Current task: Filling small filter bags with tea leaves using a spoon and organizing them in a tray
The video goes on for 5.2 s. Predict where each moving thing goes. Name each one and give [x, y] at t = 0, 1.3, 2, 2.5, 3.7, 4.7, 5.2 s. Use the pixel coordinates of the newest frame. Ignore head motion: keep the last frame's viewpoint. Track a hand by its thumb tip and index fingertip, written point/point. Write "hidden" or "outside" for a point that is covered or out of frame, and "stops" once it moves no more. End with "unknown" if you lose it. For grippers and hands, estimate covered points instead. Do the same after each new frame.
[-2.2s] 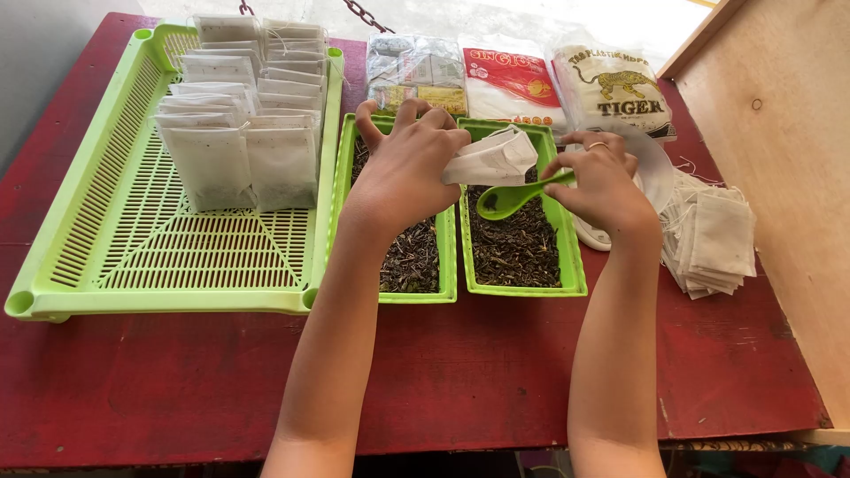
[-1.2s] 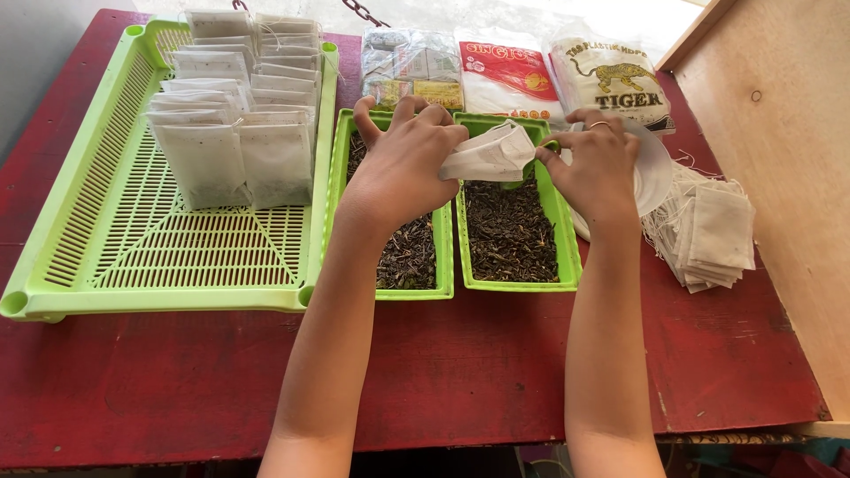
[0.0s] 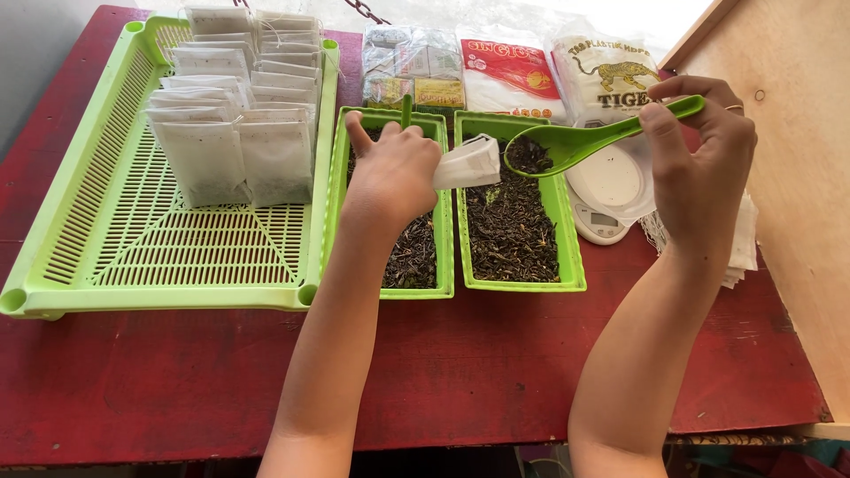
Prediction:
green plastic spoon: [591, 138] [532, 180] [505, 208] stops
white filter bag: [465, 163] [472, 109] [479, 113] [501, 114] [536, 118] [528, 100] [529, 120]
left hand: [409, 184]/[430, 179] [464, 159]/[441, 132] [466, 155]/[449, 113] [489, 152]/[482, 135] [503, 172]/[493, 157] [508, 147]/[490, 149] [504, 135]/[505, 135]
right hand: [653, 109]/[637, 117] [560, 155]/[568, 158] [552, 170]/[553, 158] [494, 144]/[507, 125] [535, 132]/[538, 122] [503, 170]/[509, 153] [504, 164]/[507, 152]

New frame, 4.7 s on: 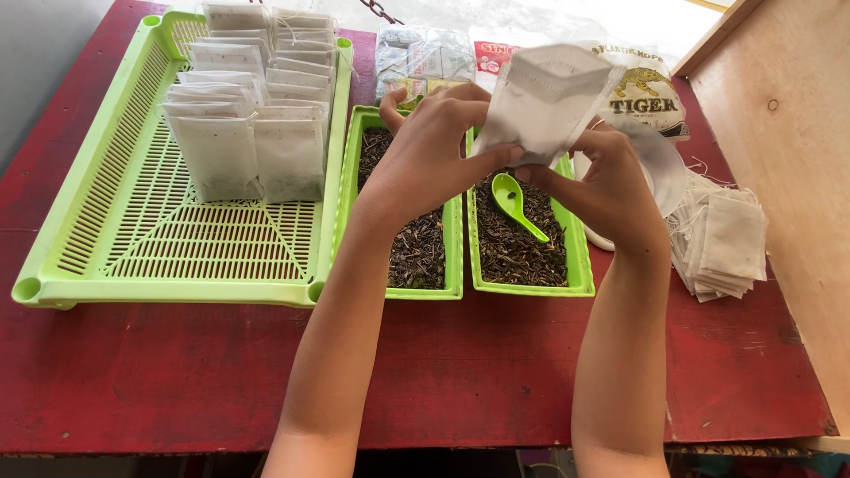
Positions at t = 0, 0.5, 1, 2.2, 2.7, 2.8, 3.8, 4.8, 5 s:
white filter bag: [545, 104] [544, 124] [564, 123] [554, 129] [551, 115] [554, 116] [532, 114] [512, 140] [521, 130]
left hand: [523, 150]/[505, 152] [520, 139]/[520, 138] [528, 178]/[514, 174] [523, 134]/[527, 138] [529, 133]/[523, 132] [533, 141]/[521, 144] [507, 130]/[482, 138] [490, 121]/[478, 123] [497, 111]/[493, 113]
right hand: [517, 173]/[522, 156] [518, 168]/[521, 155] [546, 136]/[550, 139] [525, 149]/[526, 139] [535, 141]/[537, 133] [535, 141]/[538, 130] [539, 137]/[531, 128] [541, 127]/[554, 128] [555, 123]/[563, 120]

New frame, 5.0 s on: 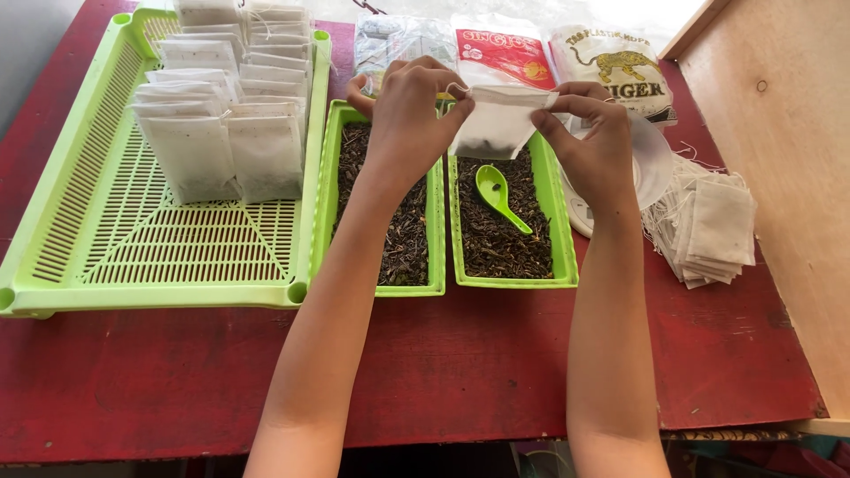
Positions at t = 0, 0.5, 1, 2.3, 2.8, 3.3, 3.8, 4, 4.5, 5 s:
white filter bag: [498, 122] [624, 120] [645, 155] [634, 147] [625, 151] [634, 150] [656, 101] [608, 81] [346, 78] [267, 180]
left hand: [473, 102]/[468, 105] [597, 89]/[594, 104] [625, 116]/[628, 132] [617, 123]/[613, 129] [610, 145]/[601, 136] [614, 132]/[614, 137] [623, 91]/[622, 98] [569, 69]/[565, 78] [299, 80]/[295, 80] [205, 184]/[229, 195]
right hand: [533, 113]/[541, 111] [668, 120]/[676, 115] [686, 157]/[692, 153] [690, 159]/[692, 146] [663, 148]/[668, 143] [676, 141]/[682, 138] [707, 102]/[711, 101] [661, 74]/[663, 73] [383, 68]/[387, 62] [290, 166]/[293, 162]

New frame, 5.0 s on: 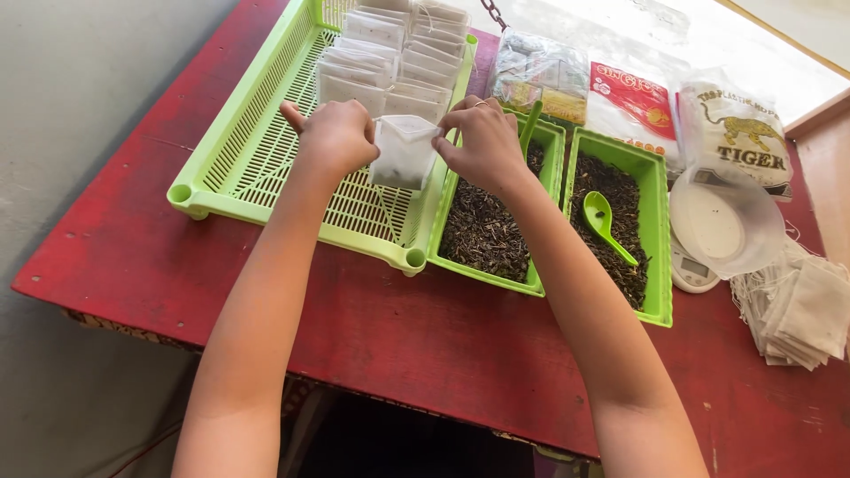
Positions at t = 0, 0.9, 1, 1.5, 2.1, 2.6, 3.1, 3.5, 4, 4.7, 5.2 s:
white filter bag: [402, 151] [413, 143] [422, 148] [397, 147] stops
white filter bag: [817, 307] [817, 307] [817, 307] [817, 307] [817, 307] [813, 309] [834, 233] [687, 129] [591, 122] [556, 161] [565, 171]
left hand: [362, 140]/[376, 155] [378, 115]/[374, 109] [391, 122]/[393, 89] [662, 145]/[655, 151] [813, 298]/[816, 298] [814, 311]/[804, 305] [818, 244]/[785, 232] [680, 107]/[654, 114] [584, 84]/[573, 86] [557, 127]/[561, 131] [580, 149]/[577, 144]
right hand: [437, 143]/[439, 140] [450, 130]/[457, 120] [464, 128]/[470, 120] [731, 152]/[727, 147] [848, 317]/outside [831, 314]/[842, 318] outside [722, 130]/[724, 133] [638, 114]/[645, 101] [624, 149]/[644, 95] [590, 160]/[598, 161]

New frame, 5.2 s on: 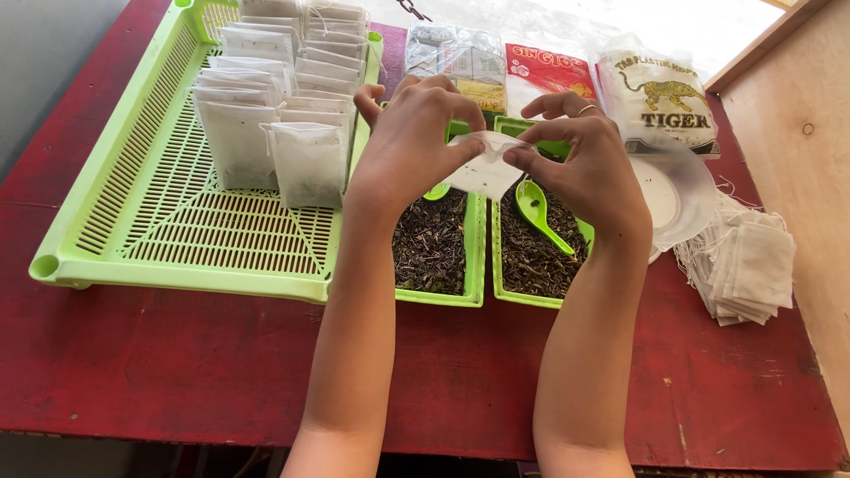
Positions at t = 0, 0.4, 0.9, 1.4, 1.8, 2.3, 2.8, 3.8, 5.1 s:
white filter bag: [486, 166] [483, 183] [484, 188] [489, 158] [499, 155] [488, 142] [498, 149] [516, 138] [558, 95]
left hand: [489, 143]/[486, 139] [488, 143]/[491, 135] [501, 143]/[492, 148] [505, 132]/[497, 136] [492, 130]/[494, 134] [479, 115]/[475, 120] [479, 113]/[479, 120] [538, 157]/[505, 92] [474, 102]/[482, 118]
right hand: [503, 154]/[512, 153] [493, 153]/[505, 149] [495, 145]/[509, 144] [498, 145]/[501, 120] [530, 129]/[530, 119] [525, 134]/[530, 105] [528, 133]/[540, 119] [551, 120]/[561, 105] [618, 83]/[608, 97]

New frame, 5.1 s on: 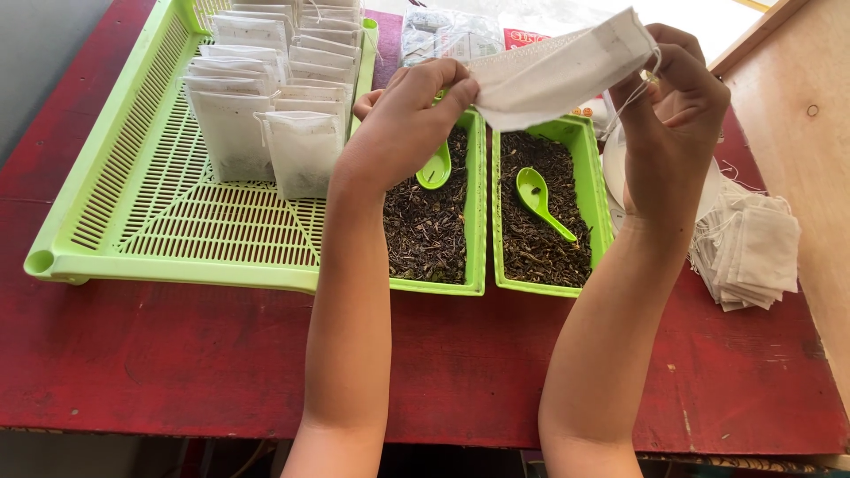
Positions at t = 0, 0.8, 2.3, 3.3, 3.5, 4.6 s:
green plastic spoon: [542, 207] [542, 207] [542, 207] [556, 192] [562, 172] [556, 192]
white filter bag: [558, 73] [569, 59] [498, 130] [483, 124] [486, 122] [493, 129]
left hand: [471, 84]/[480, 102] [481, 64]/[477, 97] [503, 168]/[503, 120] [481, 148]/[477, 138] [478, 146]/[476, 135] [487, 150]/[482, 142]
right hand: [620, 59]/[610, 75] [615, 55]/[618, 44] [535, 130]/[534, 122] [563, 205]/[582, 209] [575, 158]/[588, 153] [555, 172]/[567, 166]

